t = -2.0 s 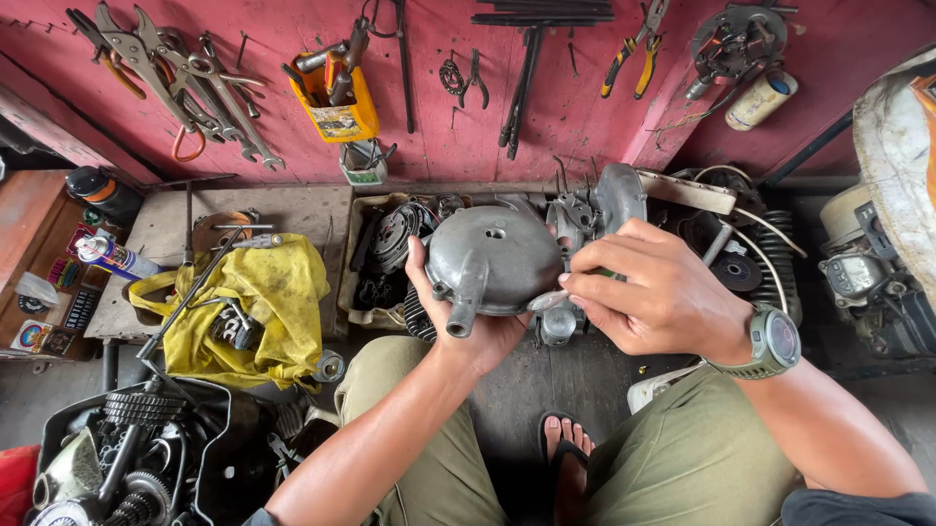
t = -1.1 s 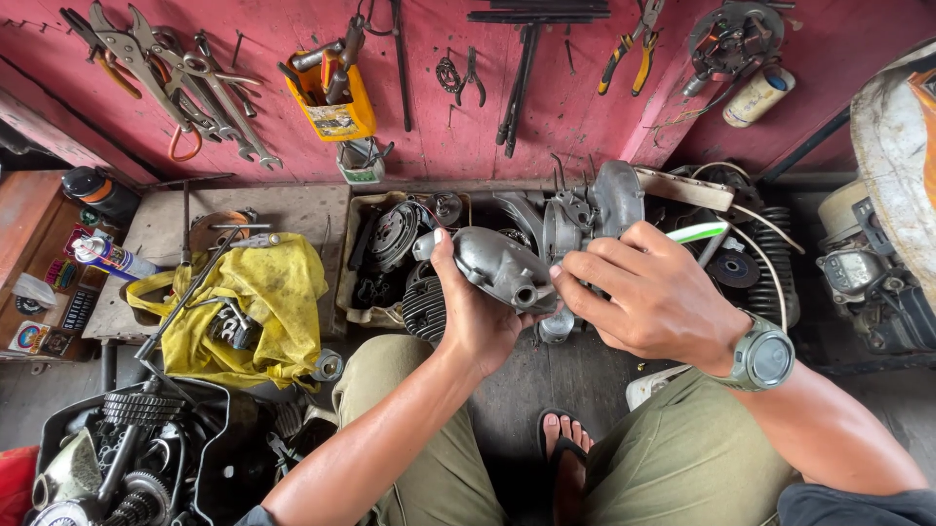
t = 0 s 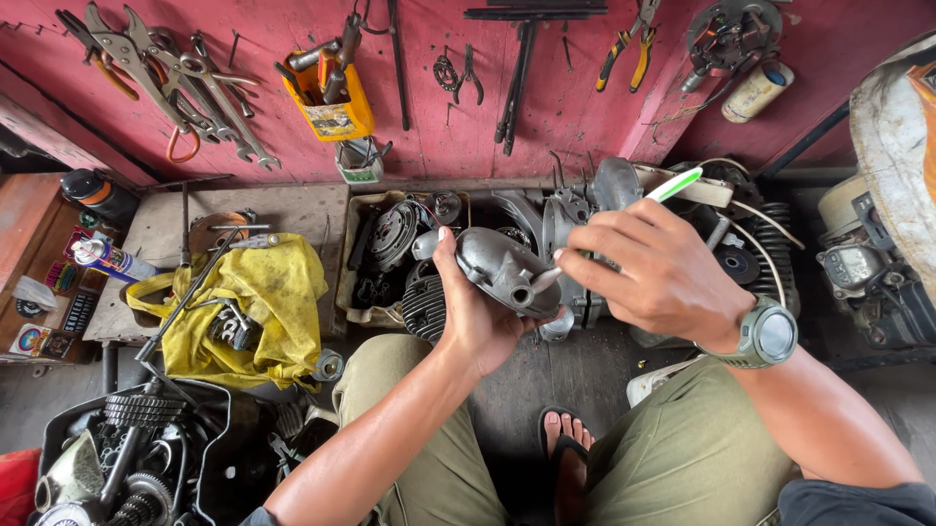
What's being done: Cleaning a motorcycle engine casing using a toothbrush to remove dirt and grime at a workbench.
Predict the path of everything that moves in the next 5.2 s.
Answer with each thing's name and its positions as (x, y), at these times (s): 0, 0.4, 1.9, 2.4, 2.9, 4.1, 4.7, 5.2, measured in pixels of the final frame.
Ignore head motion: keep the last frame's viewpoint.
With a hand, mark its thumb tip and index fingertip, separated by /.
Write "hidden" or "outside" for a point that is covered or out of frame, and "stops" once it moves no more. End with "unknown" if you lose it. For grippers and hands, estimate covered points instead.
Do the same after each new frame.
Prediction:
white and green toothbrush: (617, 226) (622, 225) (609, 240) (612, 225) (604, 232) (602, 231) (611, 222) (628, 199)
left hand: (440, 230)/(526, 253) (444, 232)/(529, 256) (452, 226)/(531, 257) (455, 224)/(537, 255) (457, 226)/(539, 255) (452, 231)/(538, 257) (461, 225)/(538, 253) (473, 218)/(534, 239)
right hand: (609, 259)/(559, 261) (611, 255)/(565, 257) (594, 264)/(549, 270) (599, 257)/(561, 261) (590, 269)/(551, 275) (577, 278)/(549, 275) (577, 270)/(557, 262) (596, 228)/(583, 229)

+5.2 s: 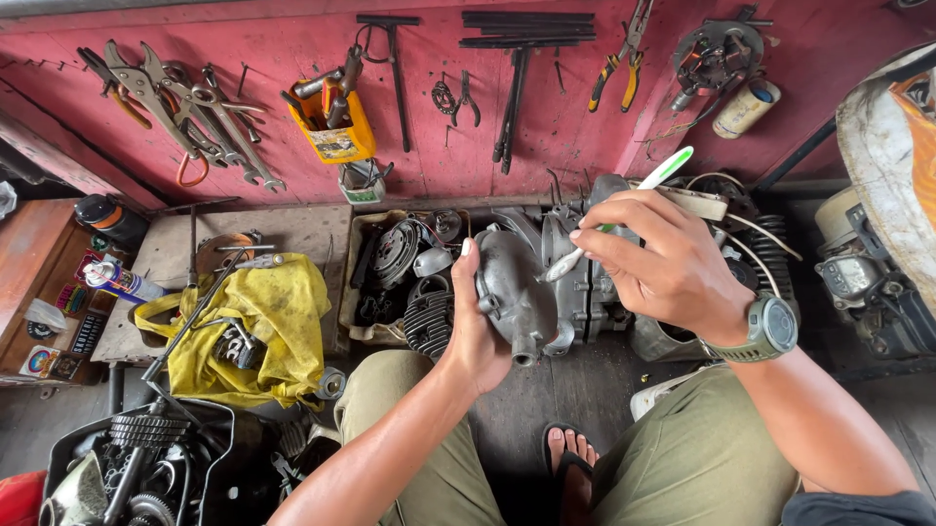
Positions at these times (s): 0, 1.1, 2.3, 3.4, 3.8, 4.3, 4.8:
white and green toothbrush: (617, 213) (617, 219) (593, 243) (591, 243) (591, 243) (600, 231) (596, 247)
left hand: (470, 233)/(531, 253) (461, 251)/(545, 251) (452, 247)/(537, 250) (448, 244)/(545, 247) (445, 247)/(542, 250) stops
right hand: (587, 241)/(575, 243) (592, 244)/(579, 244) (567, 280)/(551, 278) (572, 270)/(554, 272) (576, 265)/(556, 272) (580, 251)/(569, 256) (580, 269)/(556, 276)

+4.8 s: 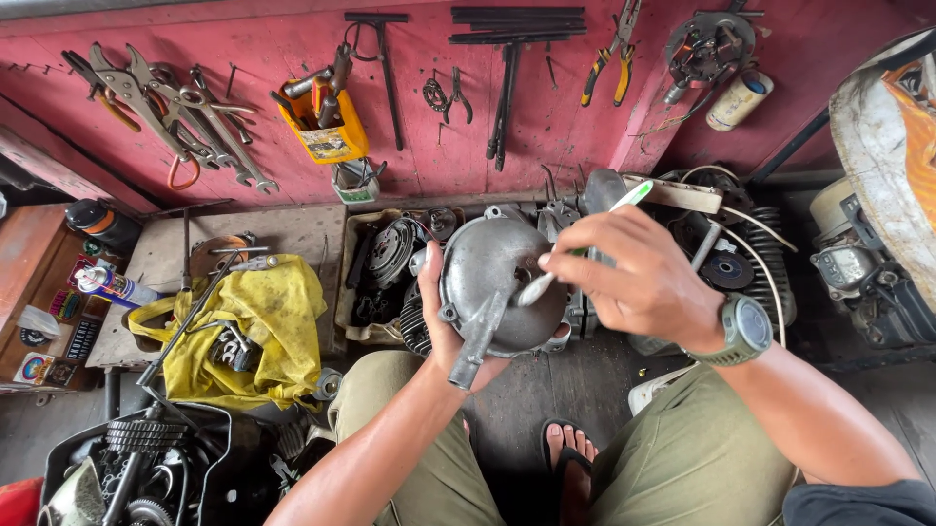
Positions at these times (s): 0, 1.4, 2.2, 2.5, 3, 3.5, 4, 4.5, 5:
right hand: (570, 265)/(545, 273) (562, 265)/(540, 272) (566, 246)/(554, 248) (565, 248)/(557, 250) (562, 257)/(553, 259) (558, 267)/(549, 269) (564, 252)/(553, 253) (565, 256)/(547, 259) (562, 270)/(546, 272)

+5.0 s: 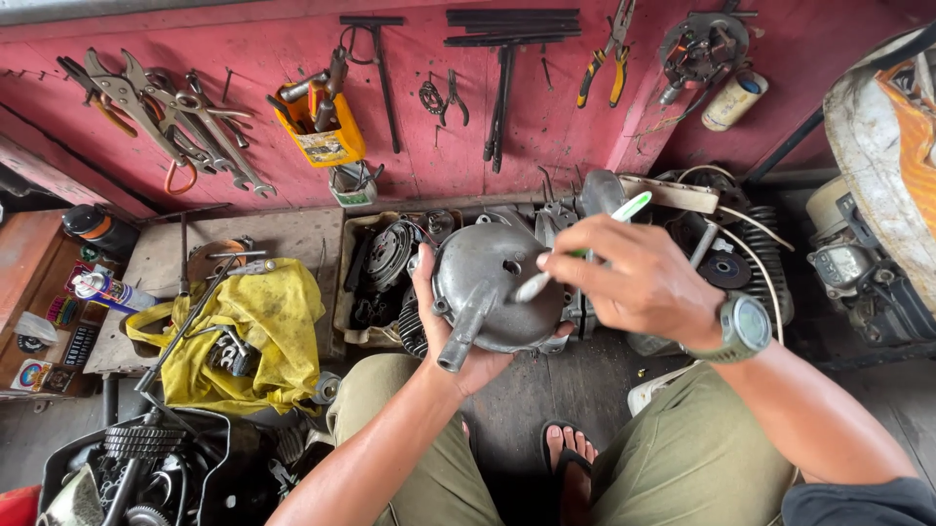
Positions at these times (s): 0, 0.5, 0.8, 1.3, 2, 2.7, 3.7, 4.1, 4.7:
round gray metal engine cover: (497, 285) (487, 279) stops
white and green toothbrush: (584, 247) (572, 267) (573, 265) (580, 251) (579, 254) (583, 247) (585, 248) (579, 258) (586, 256)
left hand: (422, 237)/(527, 241) (414, 254)/(511, 251) (408, 250)/(511, 249) (402, 247)/(520, 243) (396, 240)/(516, 241) (392, 236)/(515, 237) (388, 246)/(502, 230) (399, 238)/(508, 230) (396, 235)/(504, 225)
right hand: (560, 272)/(544, 274) (556, 302)/(531, 302) (555, 295)/(524, 299) (560, 282)/(529, 283) (562, 283)/(532, 287) (559, 276)/(539, 275) (551, 282)/(530, 282) (548, 297)/(535, 298) (552, 298)/(535, 295)

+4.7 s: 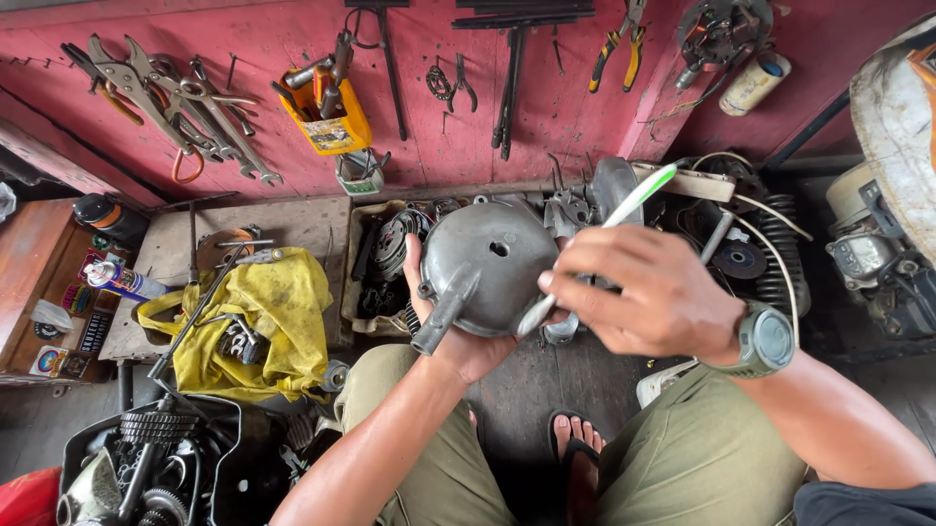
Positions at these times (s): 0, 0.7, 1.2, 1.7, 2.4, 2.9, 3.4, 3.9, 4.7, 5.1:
round gray metal engine cover: (488, 269) (491, 269) (493, 269) (495, 268) (493, 268) (492, 266) (491, 265) (494, 268) (510, 285) (501, 287)
white and green toothbrush: (597, 250) (593, 255) (607, 226) (608, 224) (605, 240) (605, 236) (601, 234) (619, 214) (645, 198) (642, 201)
left hand: (403, 227)/(512, 217) (404, 229)/(513, 215) (401, 232)/(515, 215) (404, 232)/(518, 218) (398, 234)/(522, 219) (400, 228)/(523, 215) (404, 246)/(502, 214) (400, 244)/(515, 206) (423, 260)/(503, 225) (406, 265)/(483, 225)
right hand: (561, 293)/(544, 290) (566, 301)/(548, 297) (576, 262)/(554, 259) (574, 267)/(552, 263) (569, 282)/(550, 277) (573, 278)/(554, 274) (576, 262)/(561, 262) (593, 233)/(579, 229) (620, 198)/(609, 201) (619, 199)/(606, 201)

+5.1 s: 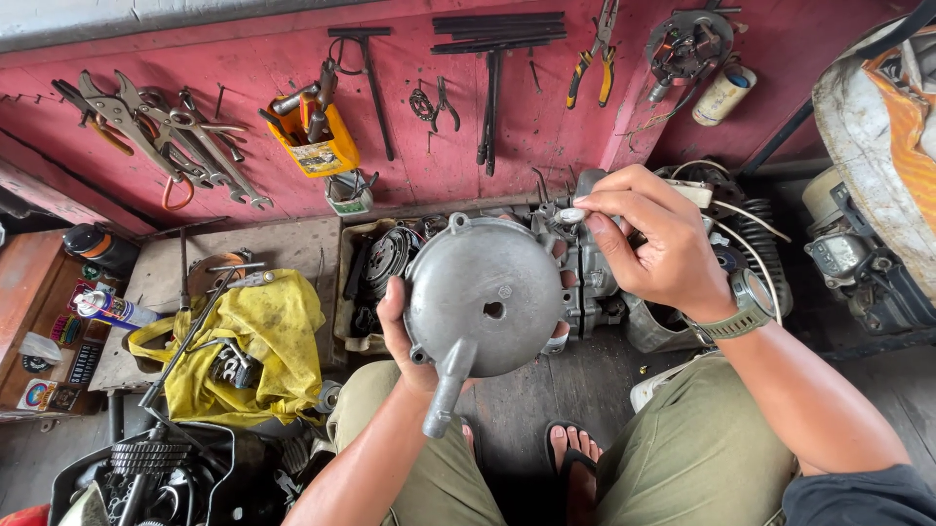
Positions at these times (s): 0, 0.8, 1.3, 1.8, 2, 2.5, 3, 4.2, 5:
round gray metal engine cover: (483, 297) (479, 293) (497, 321) (511, 322) (522, 324) (533, 328) (493, 283) (538, 309) (539, 303)
white and green toothbrush: (611, 209) (592, 229) (598, 225) (594, 225) (585, 232) (568, 241) (561, 232) (592, 221) (580, 233)
left hand: (389, 279)/(463, 238) (383, 275)/(455, 232) (443, 381)/(504, 230) (471, 366)/(514, 230) (483, 367)/(514, 234) (493, 332)/(522, 240) (447, 257)/(524, 267) (542, 374)/(524, 227) (569, 376)/(508, 226)
right hand: (590, 208)/(578, 210) (576, 239)/(562, 246) (580, 240)/(566, 245) (574, 233)/(561, 237) (568, 237)/(551, 238) (555, 244)/(538, 247) (559, 236)/(551, 239) (582, 219)/(565, 218) (573, 237)/(561, 235)

